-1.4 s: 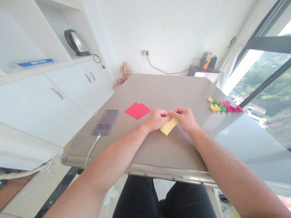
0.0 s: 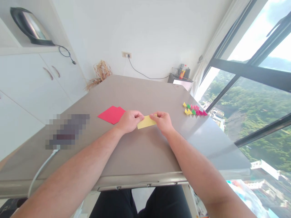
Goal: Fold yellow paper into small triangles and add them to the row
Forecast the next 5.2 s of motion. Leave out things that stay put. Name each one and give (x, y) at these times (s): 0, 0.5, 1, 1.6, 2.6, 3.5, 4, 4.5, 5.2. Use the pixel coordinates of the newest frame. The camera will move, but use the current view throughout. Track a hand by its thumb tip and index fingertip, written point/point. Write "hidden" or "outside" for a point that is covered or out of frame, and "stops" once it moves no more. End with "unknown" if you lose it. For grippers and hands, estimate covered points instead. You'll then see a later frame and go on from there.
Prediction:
yellow paper sheet: (147, 122) (143, 125) (139, 125) (139, 124) (140, 124) (141, 124) (141, 123) (141, 125) (141, 126)
left hand: (143, 117)/(143, 121) (145, 119)/(143, 122) (143, 119)/(142, 121) (144, 117)/(143, 119) (144, 118)/(142, 121) (144, 121)/(142, 123) (143, 121)/(141, 122) (144, 123)/(143, 124) (145, 123)/(143, 124)
right hand: (149, 115)/(149, 117) (146, 119)/(146, 120) (147, 122)/(143, 121) (149, 125)/(142, 122) (146, 123)/(145, 121) (147, 121)/(146, 121) (149, 122)/(148, 121) (147, 123)/(148, 125) (147, 124)/(148, 125)

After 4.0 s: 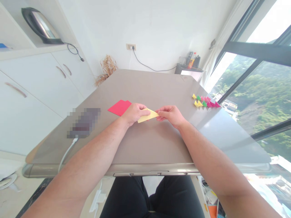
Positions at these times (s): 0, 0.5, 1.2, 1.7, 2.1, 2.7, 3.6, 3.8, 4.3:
yellow paper sheet: (149, 116) (149, 118) (149, 118) (149, 119) (150, 121) (150, 118) (149, 111) (151, 110) (152, 107)
left hand: (151, 113)/(150, 115) (152, 115)/(151, 116) (153, 115)/(151, 117) (153, 113)/(152, 115) (154, 114)/(152, 117) (150, 110)/(149, 112) (149, 105)/(148, 107) (150, 104)/(149, 107) (151, 106)/(149, 106)
right hand: (157, 114)/(156, 113) (155, 115)/(156, 117) (155, 116)/(156, 118) (156, 116)/(157, 118) (155, 118)/(157, 120) (158, 116)/(160, 119) (161, 108)/(162, 111) (155, 112)/(156, 113) (159, 115)/(154, 106)

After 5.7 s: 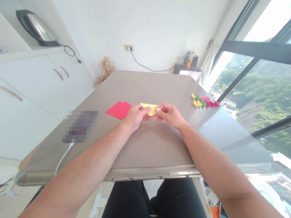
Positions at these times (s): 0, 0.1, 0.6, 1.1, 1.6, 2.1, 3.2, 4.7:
left hand: (153, 107)/(152, 107) (153, 108)/(152, 107) (155, 110)/(154, 111) (156, 112)/(154, 114) (155, 116)/(155, 117) (155, 116)/(155, 116) (154, 114)/(153, 114) (151, 108)/(149, 109)
right hand: (155, 112)/(157, 114) (155, 110)/(158, 112) (155, 110)/(158, 100) (155, 111)/(157, 101) (155, 112)/(156, 102) (155, 112)/(156, 103) (157, 106)/(158, 111) (152, 111)/(153, 113)

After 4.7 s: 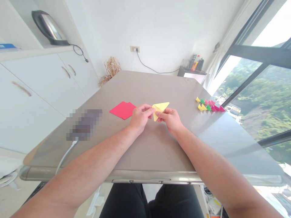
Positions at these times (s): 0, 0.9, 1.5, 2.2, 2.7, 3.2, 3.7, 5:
yellow paper sheet: (160, 109) (160, 108) (163, 107) (162, 112) (157, 107) (153, 111) (152, 113) (152, 115)
left hand: (155, 109)/(153, 111) (157, 111)/(154, 115) (161, 118)/(158, 122) (157, 115)/(155, 120) (154, 110)/(153, 112) (157, 114)/(155, 112) (156, 112)/(155, 112) (159, 116)/(156, 120)
right hand: (155, 113)/(157, 115) (156, 112)/(160, 116) (160, 112)/(165, 115) (159, 117)/(159, 118) (158, 117)/(161, 119) (159, 114)/(155, 109) (159, 113)/(154, 111) (159, 115)/(149, 112)

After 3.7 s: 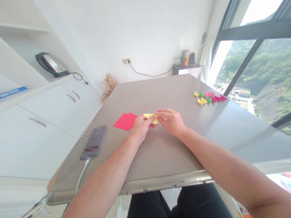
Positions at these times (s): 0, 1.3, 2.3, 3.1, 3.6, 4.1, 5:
yellow paper sheet: (153, 118) (154, 121) (157, 121) (159, 123) (159, 121) stops
left hand: (156, 116)/(156, 117) (160, 119)/(159, 124) (160, 119)/(159, 119) (157, 121)/(159, 118) (157, 118)/(156, 117) (158, 119)/(157, 115) (157, 116)/(158, 114)
right hand: (159, 117)/(154, 116) (160, 119)/(149, 118) (162, 121)/(160, 119) (164, 122)/(161, 120) (163, 119)/(164, 118) (164, 117)/(162, 116) (162, 116)/(160, 115)

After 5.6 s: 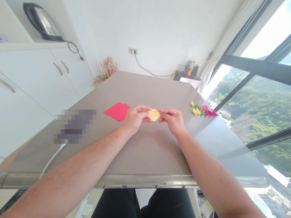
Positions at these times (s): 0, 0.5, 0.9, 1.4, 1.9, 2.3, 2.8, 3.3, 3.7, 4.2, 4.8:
left hand: (151, 112)/(151, 111) (150, 113)/(148, 112) (151, 111)/(147, 114) (151, 112)/(143, 113) (150, 111)/(145, 107) (151, 110)/(146, 106) (154, 111)/(151, 113) (156, 115)/(154, 115) (154, 112)/(151, 113) (152, 111)/(150, 113) (155, 116)/(153, 119)
right hand: (160, 114)/(158, 112) (161, 116)/(159, 114) (161, 117)/(159, 116) (160, 115)/(161, 114) (159, 112)/(159, 115) (159, 112)/(159, 115) (157, 113)/(158, 116) (156, 117)/(158, 120) (156, 116)/(157, 119) (156, 117)/(157, 119) (154, 118)/(156, 121)

